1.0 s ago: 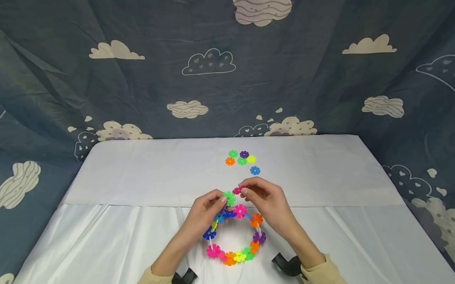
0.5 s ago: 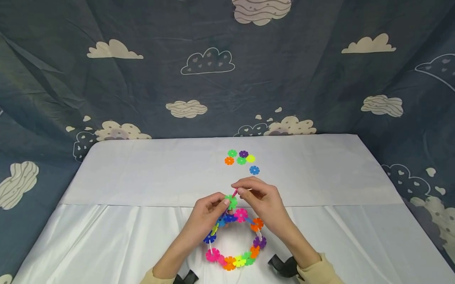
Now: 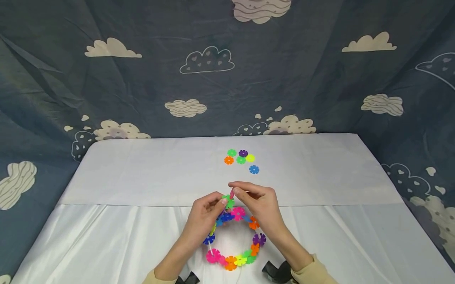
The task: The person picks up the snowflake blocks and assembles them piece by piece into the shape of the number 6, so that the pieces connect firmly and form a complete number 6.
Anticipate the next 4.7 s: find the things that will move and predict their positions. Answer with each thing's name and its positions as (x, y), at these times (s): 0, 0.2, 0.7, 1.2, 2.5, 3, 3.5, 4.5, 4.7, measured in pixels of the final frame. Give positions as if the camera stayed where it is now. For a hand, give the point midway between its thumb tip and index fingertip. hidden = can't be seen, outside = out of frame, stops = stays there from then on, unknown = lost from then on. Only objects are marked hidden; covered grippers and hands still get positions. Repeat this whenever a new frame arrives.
multicolored snowflake block ring assembly: (234, 236) (234, 236) (234, 234) (227, 230) (218, 210) (227, 221) stops
pink snowflake block: (232, 193) (232, 194) (232, 190) (221, 185) (210, 174) (228, 187) (232, 192) stops
light blue snowflake block: (254, 169) (254, 169) (254, 169) (254, 170) (258, 172) (250, 181) (243, 185) (237, 187) (237, 189)
left hand: (236, 202) (234, 202) (234, 200) (225, 195) (217, 184) (230, 196) (234, 200) stops
right hand: (239, 188) (238, 188) (243, 184) (263, 168) (264, 170) (256, 178) (250, 184) (243, 187) (243, 188)

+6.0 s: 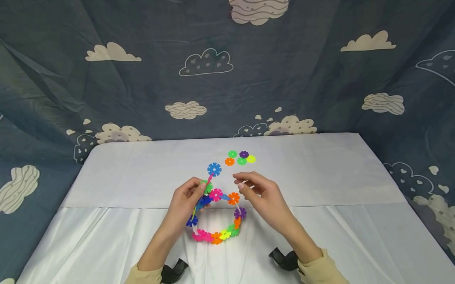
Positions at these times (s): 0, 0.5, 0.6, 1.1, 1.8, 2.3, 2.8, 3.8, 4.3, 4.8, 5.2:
multicolored snowflake block ring assembly: (216, 215) (221, 223) (222, 226) (222, 230) (222, 232) (221, 233) (223, 237) (219, 239) (220, 240) (225, 235) (230, 239)
pink snowflake block: (210, 180) (216, 184) (217, 186) (219, 191) (219, 191) (220, 192) (221, 196) (216, 202) (214, 198) (213, 194) (213, 194)
light blue snowflake block: (214, 170) (220, 174) (222, 177) (224, 182) (225, 183) (225, 184) (227, 188) (221, 190) (219, 189) (215, 183) (213, 185)
yellow snowflake block: (251, 159) (251, 159) (251, 159) (251, 159) (253, 161) (255, 170) (246, 182) (229, 190) (225, 188) (222, 179) (220, 179)
left hand: (214, 186) (219, 192) (220, 194) (222, 198) (223, 198) (222, 194) (230, 193) (226, 194) (225, 191) (222, 186) (222, 187)
right hand: (242, 182) (254, 176) (258, 174) (260, 158) (259, 160) (262, 167) (253, 178) (239, 191) (236, 190) (250, 161) (248, 152)

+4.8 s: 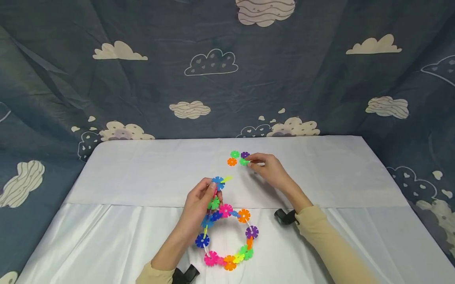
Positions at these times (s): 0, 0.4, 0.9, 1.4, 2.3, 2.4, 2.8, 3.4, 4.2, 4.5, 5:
multicolored snowflake block ring assembly: (227, 235) (232, 238) (232, 238) (232, 238) (234, 241) (234, 240) (233, 241) (230, 242) (224, 242) (227, 247) (229, 248)
pink snowflake block: (216, 194) (216, 194) (216, 195) (216, 194) hidden hidden hidden (213, 200) (201, 206) (200, 212) (205, 213)
light blue snowflake block: (218, 183) (216, 185) (216, 185) (216, 184) (224, 190) (225, 191) (224, 191) (214, 190) (204, 198) (203, 204) (207, 204)
yellow snowflake block: (227, 179) (224, 178) (224, 178) (224, 178) (235, 186) (235, 188) (233, 189) (221, 185) (210, 190) (209, 196) (213, 194)
purple snowflake block: (245, 155) (244, 154) (250, 156) (247, 169) (247, 182) (246, 183) (243, 185) (228, 180) (216, 186) (214, 189) (218, 187)
green snowflake block: (244, 162) (244, 162) (244, 162) (244, 162) (244, 162) (244, 162) (244, 162) (244, 162) (244, 161) (246, 164) (243, 176)
left hand: (225, 186) (225, 187) (224, 187) (224, 187) (234, 191) (234, 191) (234, 192) (220, 189) (219, 187) (219, 190) (223, 188)
right hand: (253, 162) (251, 153) (253, 158) (251, 170) (252, 181) (251, 182) (247, 185) (256, 172) (249, 162) (252, 164) (248, 175)

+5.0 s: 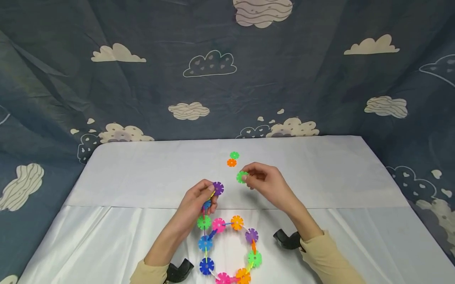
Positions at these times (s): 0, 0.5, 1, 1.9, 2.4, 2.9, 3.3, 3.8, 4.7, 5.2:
green snowflake block: (242, 177) (230, 188) (228, 189) (224, 185) (227, 189) (225, 189) (225, 189) (224, 192) stops
green snowflake block: (235, 155) (235, 155) (235, 155) (235, 155) (235, 155) (234, 155) (236, 154) (242, 162) (238, 190) (237, 192)
right hand: (247, 176) (238, 191) (236, 192) (240, 182) (245, 158) (241, 154) (243, 155) (249, 162) (245, 190) (242, 192)

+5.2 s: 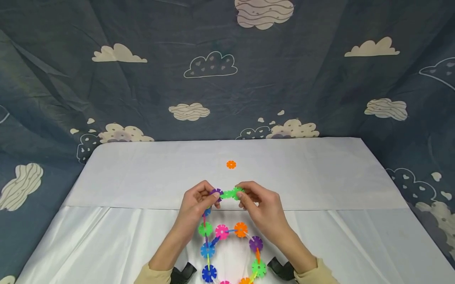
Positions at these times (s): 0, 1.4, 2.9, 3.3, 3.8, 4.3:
purple snowflake block: (217, 194) (215, 192) (207, 194) (206, 193) (208, 195) (208, 197)
green snowflake block: (227, 194) (223, 192) (217, 191) stops
green snowflake block: (237, 193) (232, 191) (227, 189) stops
orange snowflake block: (231, 164) (231, 165) (241, 187) (240, 187) (238, 188) (237, 189)
left hand: (225, 195) (222, 191) (230, 192) (230, 188) (231, 188) (235, 192)
right hand: (242, 193) (236, 164) (247, 188) stops

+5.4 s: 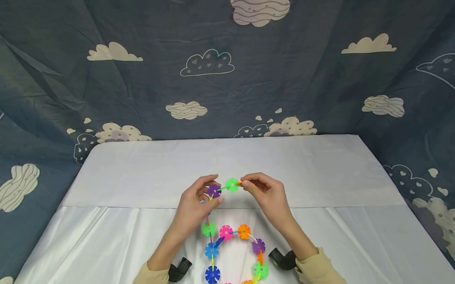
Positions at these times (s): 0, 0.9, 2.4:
multicolored snowflake block ring assembly: (235, 256) (237, 251) (231, 219)
pink snowflake block: (208, 219) (212, 210) (213, 182)
light blue snowflake block: hidden (209, 199) (213, 175)
yellow snowflake block: (210, 199) (214, 192) (217, 169)
purple snowflake block: (214, 191) (221, 186) (221, 165)
green snowflake block: (223, 188) (229, 185) (229, 165)
green snowflake block: (232, 185) (238, 185) (235, 165)
orange snowflake block: (240, 184) (247, 185) (243, 166)
left hand: (228, 187) (223, 195) (217, 172)
right hand: (249, 182) (260, 216) (253, 203)

